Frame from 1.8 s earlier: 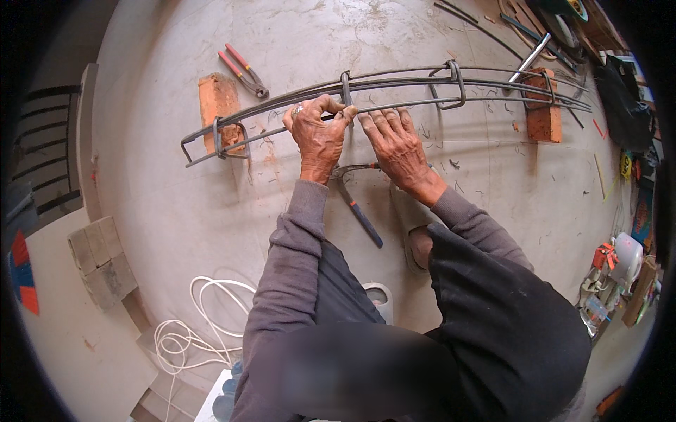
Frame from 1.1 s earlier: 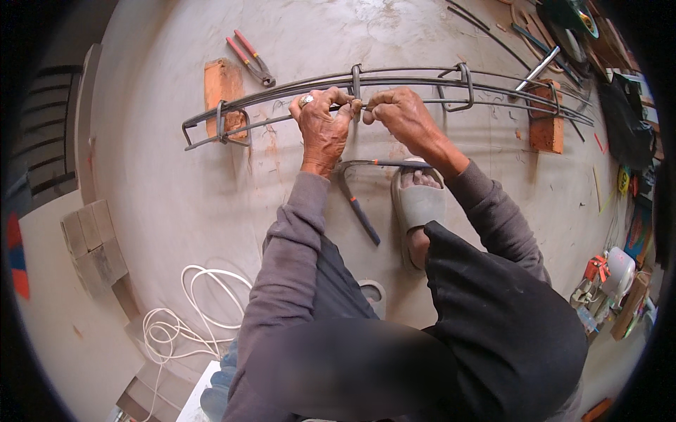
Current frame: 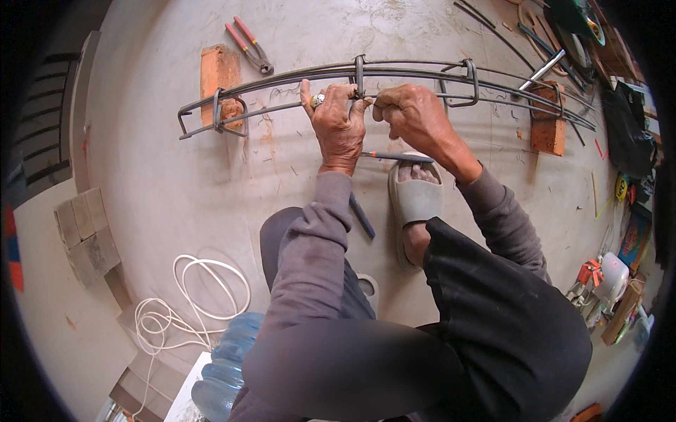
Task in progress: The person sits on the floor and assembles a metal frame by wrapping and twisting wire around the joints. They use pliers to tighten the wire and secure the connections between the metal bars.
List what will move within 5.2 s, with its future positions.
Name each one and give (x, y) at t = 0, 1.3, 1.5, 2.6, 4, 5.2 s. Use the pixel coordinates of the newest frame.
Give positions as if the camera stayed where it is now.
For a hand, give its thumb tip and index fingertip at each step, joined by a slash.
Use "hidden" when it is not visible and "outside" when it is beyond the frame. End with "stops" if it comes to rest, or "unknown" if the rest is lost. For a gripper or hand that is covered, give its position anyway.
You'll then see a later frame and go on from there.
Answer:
pincer pliers with dark, orange-banded handles: (360, 184) (360, 184) (360, 184) (360, 184) (360, 184) (388, 202)
thin tie wire: (367, 97) (365, 105) (363, 106) (364, 99) (361, 102) (376, 110)
left hand: (369, 100)/(358, 94) (362, 103)/(356, 94) (366, 96)/(353, 96) (374, 105)/(361, 95) (363, 95)/(359, 94) (319, 89)/(318, 78)
right hand: (385, 111)/(384, 113) (379, 124)/(375, 128) (379, 124)/(373, 128) (373, 97)/(371, 92) (368, 115)/(369, 122) (410, 189)/(415, 189)

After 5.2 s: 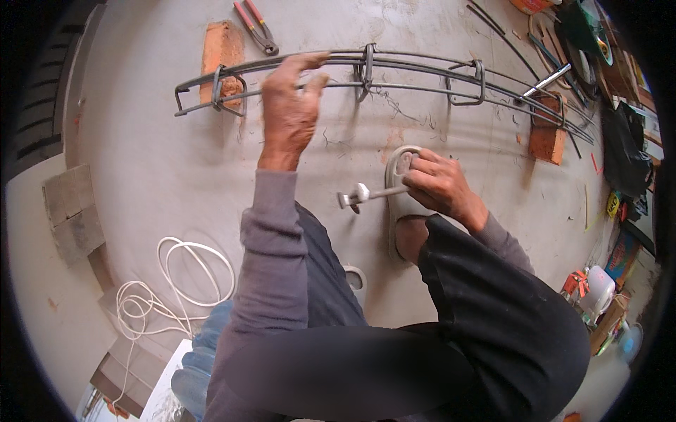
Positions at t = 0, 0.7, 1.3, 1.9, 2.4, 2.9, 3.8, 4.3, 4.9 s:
pincer pliers with dark, orange-banded handles: (387, 192) (495, 136) (466, 47) (416, 48) (413, 50) (411, 50) (437, 92) (446, 124) (443, 102)
left hand: (327, 71)/(327, 60) (424, 167)/(415, 152) (378, 89)/(371, 73) (392, 91)/(382, 65) (398, 92)/(387, 69) (388, 85)/(385, 67) (384, 92)/(386, 66) (401, 116)/(395, 52) (443, 98)/(439, 80)
right hand: (408, 182)/(414, 181) (484, 150)/(458, 147) (500, 93)/(474, 62) (454, 67)/(412, 18) (457, 54)/(412, 20) (441, 46)/(422, 24) (472, 115)/(459, 112) (446, 121)/(436, 147) (471, 120)/(459, 82)

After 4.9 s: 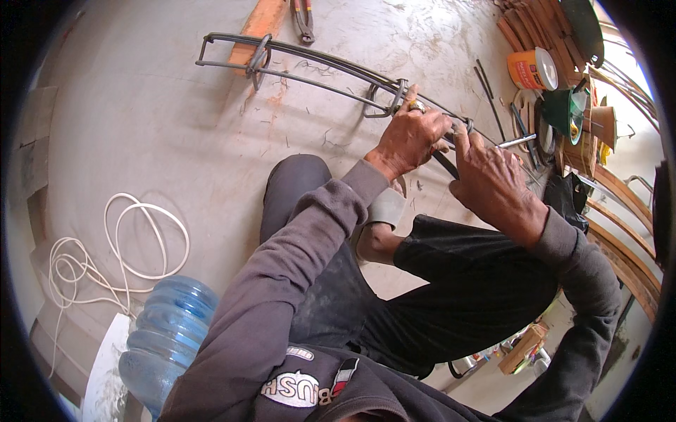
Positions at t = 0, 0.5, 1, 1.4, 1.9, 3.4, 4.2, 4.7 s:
pincer pliers with dark, orange-banded handles: (449, 148) (447, 125) (445, 144) (449, 151) (451, 146) (445, 142) (451, 136) (448, 123)
left hand: (442, 140)/(445, 126) (395, 125)/(391, 94) (395, 118)/(392, 106) (398, 125)/(419, 78) (442, 133)/(450, 124) (379, 120)/(381, 121) (450, 138)/(439, 120) (378, 102)/(363, 99)
right hand: (465, 167)/(465, 138) (483, 138)/(481, 115) (477, 172)/(456, 169) (478, 166)/(451, 178) (470, 157)/(465, 142) (478, 162)/(459, 177) (481, 157)/(478, 126) (485, 129)/(480, 117)

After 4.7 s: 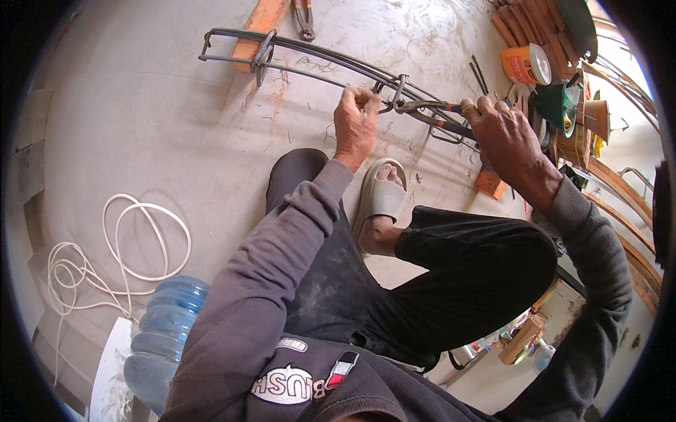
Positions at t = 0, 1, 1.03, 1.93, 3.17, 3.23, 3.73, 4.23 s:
pincer pliers with dark, orange-banded handles: (446, 116) (455, 123) (454, 122) (452, 103) (435, 94) (436, 94) (438, 127) (439, 146)
left hand: (377, 96)/(361, 94) (414, 121)/(409, 89) (421, 124)/(423, 86) (451, 120)/(441, 84) (390, 115)/(384, 103) (389, 115)/(385, 102) (392, 113)/(385, 102) (415, 118)/(427, 92)
right hand: (482, 121)/(476, 109) (499, 156)/(491, 151) (499, 155)/(490, 151) (476, 97)/(463, 74) (472, 83)/(453, 71) (476, 86)/(456, 74) (476, 161)/(465, 159) (462, 170)/(451, 181)

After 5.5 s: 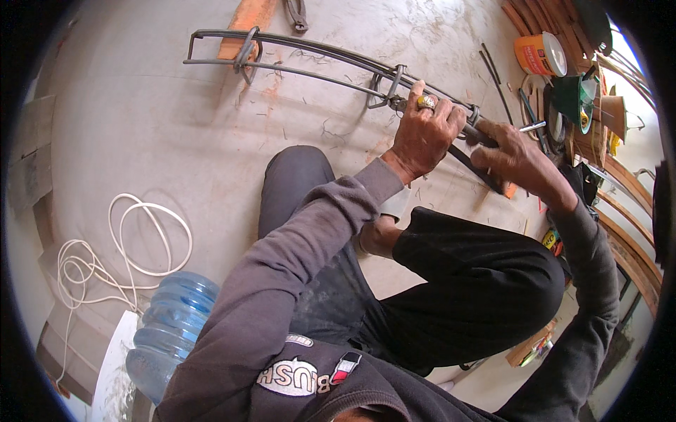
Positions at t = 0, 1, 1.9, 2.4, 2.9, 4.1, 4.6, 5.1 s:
pincer pliers with dark, orange-banded handles: (455, 138) (456, 122) (443, 104) (446, 110) (444, 141) (462, 145) (464, 133) (463, 142)
left hand: (452, 120)/(459, 113) (459, 111)/(460, 101) (388, 85)/(381, 105) (391, 87)/(383, 107) (393, 89)/(380, 108) (460, 143)/(475, 118) (470, 119)/(472, 116) (462, 129)/(467, 121)
right hand: (484, 160)/(483, 147) (488, 139)/(484, 111) (495, 106)/(484, 78) (501, 122)/(498, 115) (485, 172)/(461, 177) (496, 166)/(470, 173) (498, 153)/(492, 127) (501, 160)/(481, 168)

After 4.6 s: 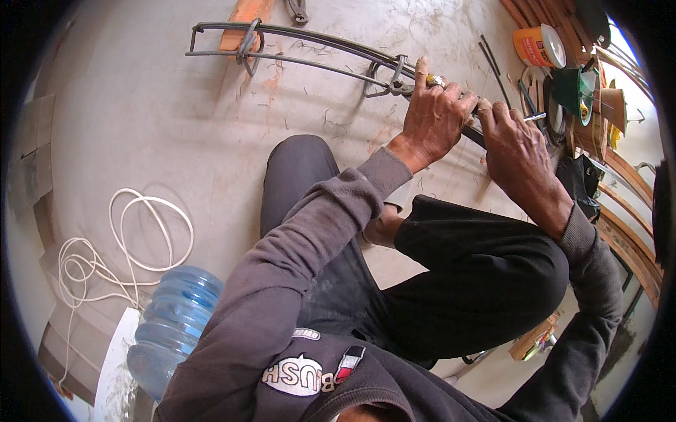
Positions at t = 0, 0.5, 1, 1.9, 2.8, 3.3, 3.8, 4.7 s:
pincer pliers with dark, orange-banded handles: (461, 119) (460, 128) (463, 121) (455, 153) (450, 164) (577, 123) (543, 104) (413, 136)
left hand: (466, 106)/(468, 103) (459, 116)/(464, 108) (460, 119)/(468, 103) (390, 101)/(394, 88) (284, 103)/(277, 88) (257, 144)/(226, 127) (260, 145)/(231, 128) (260, 150)/(233, 131)
right hand: (495, 137)/(489, 113) (499, 143)/(479, 152) (501, 146)/(482, 143) (465, 204)/(443, 187) (446, 207)/(437, 194) (574, 202)/(553, 154) (574, 224)/(506, 162) (490, 270)/(396, 235)

